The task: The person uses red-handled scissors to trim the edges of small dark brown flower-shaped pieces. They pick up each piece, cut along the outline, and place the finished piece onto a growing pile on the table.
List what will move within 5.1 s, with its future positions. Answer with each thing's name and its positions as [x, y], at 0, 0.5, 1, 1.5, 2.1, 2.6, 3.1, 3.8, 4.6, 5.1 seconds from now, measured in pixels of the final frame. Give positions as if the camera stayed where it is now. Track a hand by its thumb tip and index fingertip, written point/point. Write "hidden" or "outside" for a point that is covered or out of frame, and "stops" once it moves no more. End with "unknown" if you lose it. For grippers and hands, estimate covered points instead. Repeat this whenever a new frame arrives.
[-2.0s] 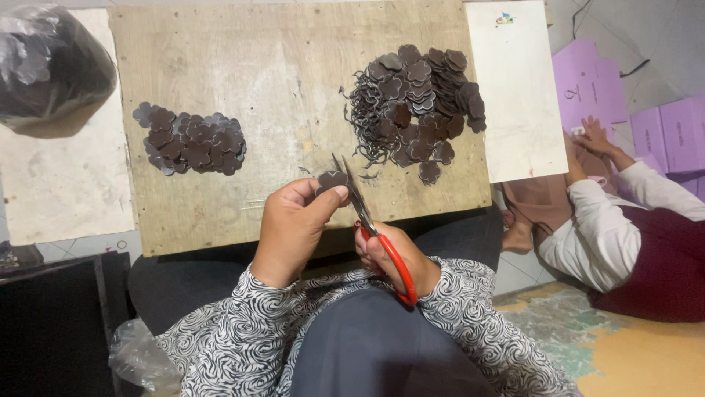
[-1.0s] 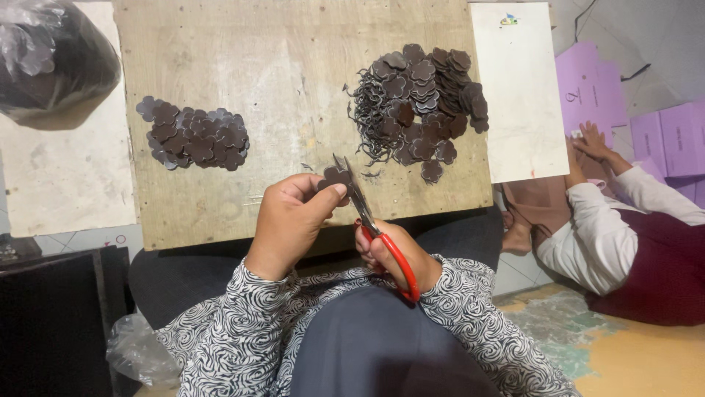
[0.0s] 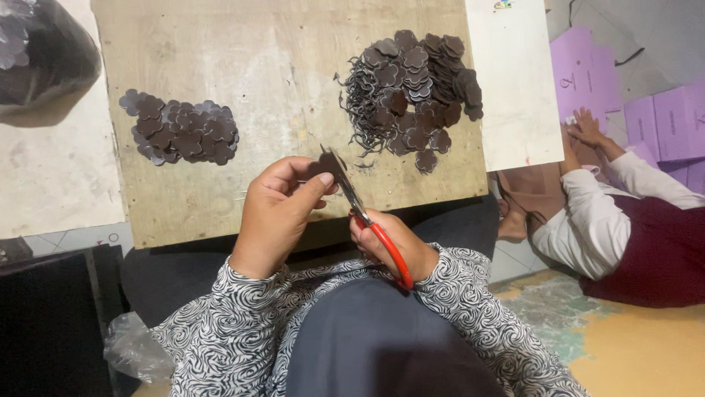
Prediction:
dark brown flower-shaped piece: [326, 171] [333, 175] [333, 174] [331, 174] [337, 177] [343, 181] [346, 189] stops
left hand: [324, 178]/[326, 172] [334, 185]/[332, 178] [335, 185]/[328, 173] [328, 183]/[321, 169] [337, 186]/[325, 169] [341, 189]/[337, 185] [347, 194]/[344, 194] [344, 183]/[345, 181] stops
right hand: [361, 231]/[362, 242] [366, 240]/[353, 241] [369, 238]/[360, 244] [368, 237]/[360, 245] [368, 239]/[358, 244] [375, 243]/[350, 240] [379, 243]/[349, 241] [382, 246]/[346, 239] [378, 236]/[361, 242] [377, 233]/[358, 239]

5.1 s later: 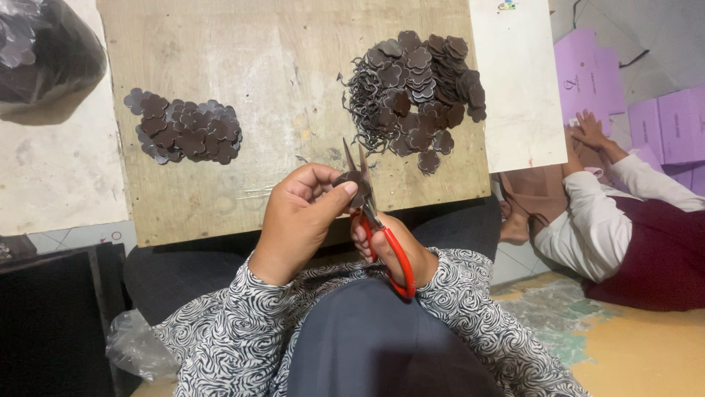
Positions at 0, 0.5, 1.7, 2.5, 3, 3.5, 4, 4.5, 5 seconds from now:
dark brown flower-shaped piece: [351, 187] [355, 184] [342, 181] [332, 180] [327, 180] [324, 176] [327, 175] [334, 179] [335, 177]
left hand: [347, 188]/[348, 185] [353, 186]/[352, 186] [337, 178]/[337, 177] [329, 174]/[331, 174] [324, 174]/[328, 174] [324, 175]/[326, 170] [329, 179]/[329, 168] [335, 183]/[330, 174] [337, 180]/[334, 173]
right hand: [379, 234]/[359, 239] [372, 227]/[362, 236] [369, 228]/[367, 241] [366, 231]/[365, 244] [361, 232]/[365, 245] [361, 224]/[361, 238] [360, 250]/[351, 240] [367, 248]/[351, 241] [368, 241]/[356, 242]

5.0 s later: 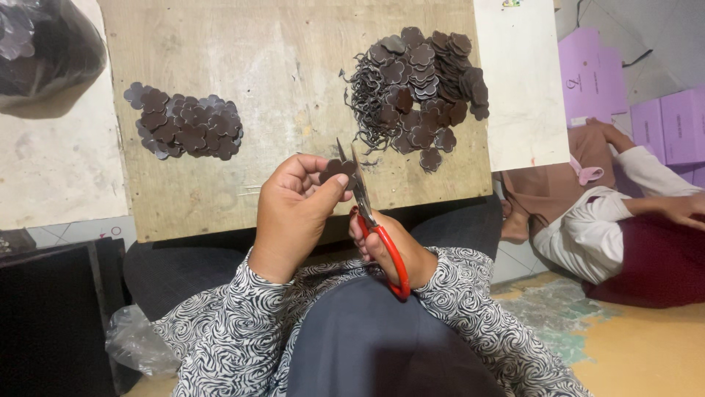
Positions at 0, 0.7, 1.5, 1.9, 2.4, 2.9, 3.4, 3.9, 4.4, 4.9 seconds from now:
dark brown flower-shaped piece: [338, 174] [332, 175] [335, 180] [336, 180] [343, 187] [350, 192] [352, 194] [353, 191] stops
left hand: [341, 177]/[337, 170] [336, 178]/[325, 158] [334, 184]/[322, 161] [336, 183]/[321, 162] [345, 191]/[340, 187] [349, 194]/[347, 193] [348, 192]/[352, 195] [351, 191]/[354, 192] [357, 190]/[356, 198] [350, 185]/[351, 189]
right hand: [371, 239]/[359, 240] [369, 241]/[367, 244] [367, 248]/[362, 243] [369, 245]/[365, 244] [374, 250]/[354, 242] [383, 247]/[351, 239] [389, 250]/[350, 241] [386, 243]/[360, 239] [379, 233]/[362, 234] [377, 230]/[368, 237]

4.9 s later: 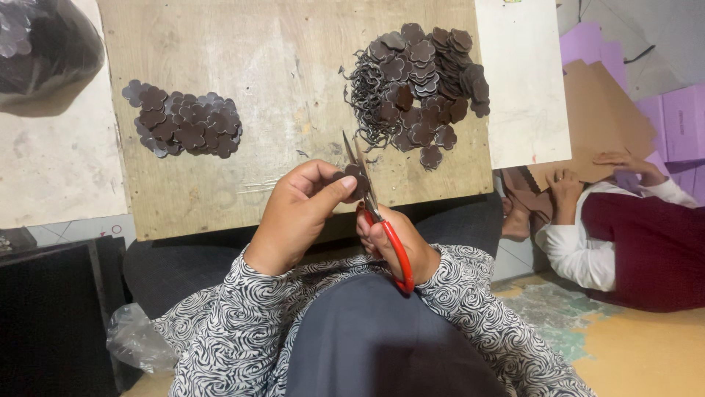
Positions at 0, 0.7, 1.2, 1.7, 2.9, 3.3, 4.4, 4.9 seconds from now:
red-handled scissors: [372, 211] [370, 212] [368, 212] [391, 185] [463, 143] [466, 135] [475, 135] [473, 136]
dark brown flower-shaped piece: [351, 183] [339, 182] [331, 178] [324, 169] [189, 114] stops
dark brown flower-shaped piece: hidden hidden hidden hidden hidden hidden [335, 130] [320, 154]
left hand: [348, 182]/[349, 186] [338, 179]/[339, 182] [331, 175]/[332, 178] [298, 161]/[324, 160] [367, 172]/[326, 121] [396, 108]/[382, 75] [323, 139]/[323, 131] [320, 164]/[304, 139]
right hand: [376, 227]/[367, 235] [371, 228]/[370, 241] [368, 226]/[366, 240] [389, 199]/[383, 212] [446, 143]/[439, 158] [444, 137]/[439, 153] stops

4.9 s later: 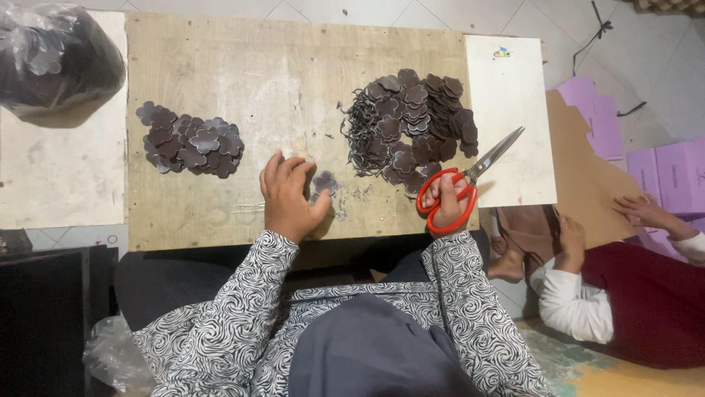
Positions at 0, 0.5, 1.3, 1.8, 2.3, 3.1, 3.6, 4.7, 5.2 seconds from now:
red-handled scissors: [470, 175] [470, 176] [474, 176] [472, 173] [465, 149] [507, 169] [518, 197] [408, 195] [370, 213]
dark brown flower-shaped piece: [324, 183] [322, 182] [319, 187] [314, 178] [366, 143] [396, 188] [398, 190] [349, 152] [350, 151]
left hand: [323, 193]/[310, 168] [318, 189]/[314, 180] [325, 202]/[312, 180] [322, 191]/[306, 175] [346, 145]/[362, 131] [378, 194]/[382, 202] [347, 189]/[373, 162] [342, 167]/[343, 151] [343, 160]/[343, 154]
right hand: [449, 174]/[440, 187] [449, 174]/[442, 185] [451, 175]/[442, 192] [449, 172]/[441, 184] [418, 160]/[415, 171] [425, 192]/[445, 179] [419, 199]/[451, 190] [366, 205]/[383, 199] [345, 259]/[340, 227]

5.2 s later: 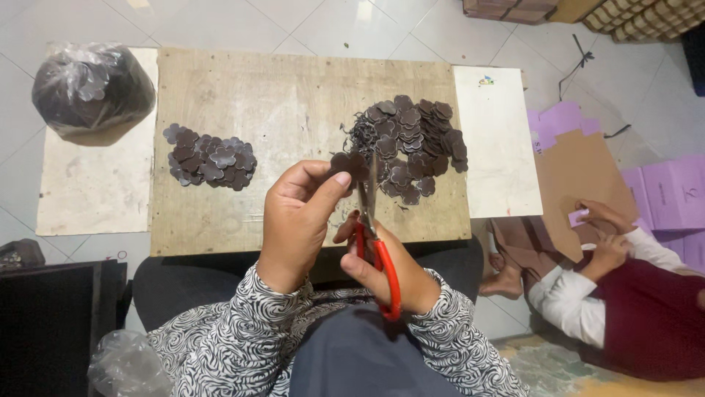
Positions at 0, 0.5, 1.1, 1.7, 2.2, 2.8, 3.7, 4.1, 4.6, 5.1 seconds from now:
dark brown flower-shaped piece: [349, 169] [359, 176] [360, 174] [362, 177] [359, 180] [362, 187] [364, 191] [362, 191] stops
left hand: [343, 176]/[344, 171] [354, 184]/[354, 183] [356, 184]/[353, 182] [357, 185]/[352, 187] [356, 188]/[356, 187] [358, 191]/[361, 187] [361, 194]/[360, 200] [362, 192]/[363, 193] stops
right hand: [345, 264]/[341, 237] [348, 261]/[340, 226] [357, 248]/[346, 230] [369, 255]/[344, 224] [377, 255]/[343, 226] [380, 255]/[345, 223] [381, 242]/[353, 241] [380, 243]/[356, 245] [388, 256]/[347, 243] [382, 248]/[359, 252]

